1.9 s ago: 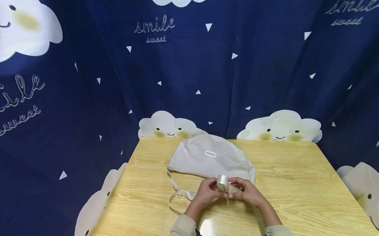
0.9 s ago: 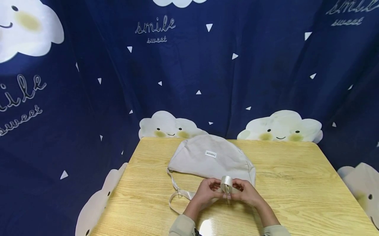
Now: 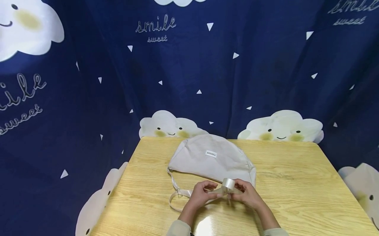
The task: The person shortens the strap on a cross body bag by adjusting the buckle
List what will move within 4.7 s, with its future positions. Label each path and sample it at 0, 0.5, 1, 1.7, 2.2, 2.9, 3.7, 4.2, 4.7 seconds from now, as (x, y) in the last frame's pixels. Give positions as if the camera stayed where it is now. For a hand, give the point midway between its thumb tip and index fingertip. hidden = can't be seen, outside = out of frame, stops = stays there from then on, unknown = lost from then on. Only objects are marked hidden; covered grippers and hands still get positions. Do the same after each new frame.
left hand: (220, 190) (220, 192) (221, 192) (213, 189) (209, 190) (223, 189) (223, 190) (219, 191) (213, 190)

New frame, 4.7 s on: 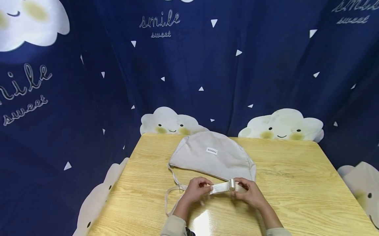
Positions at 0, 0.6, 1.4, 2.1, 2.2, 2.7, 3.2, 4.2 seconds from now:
left hand: (214, 186) (207, 183) (206, 183) (206, 184) (205, 184) (205, 184) (203, 181) (177, 165)
right hand: (234, 187) (237, 186) (238, 190) (236, 188) (236, 189) (237, 189) (240, 187) (248, 190)

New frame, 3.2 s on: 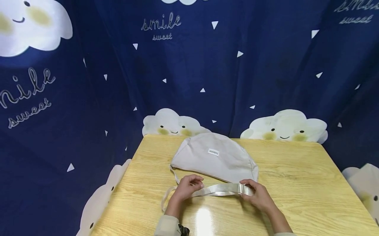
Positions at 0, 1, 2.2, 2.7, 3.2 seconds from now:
beige crossbody bag strap with buckle: (220, 189) (220, 189) (218, 193) (219, 197) (225, 186)
left hand: (205, 183) (178, 166) stops
right hand: (242, 189) (250, 191) (246, 196) (258, 196) (277, 194)

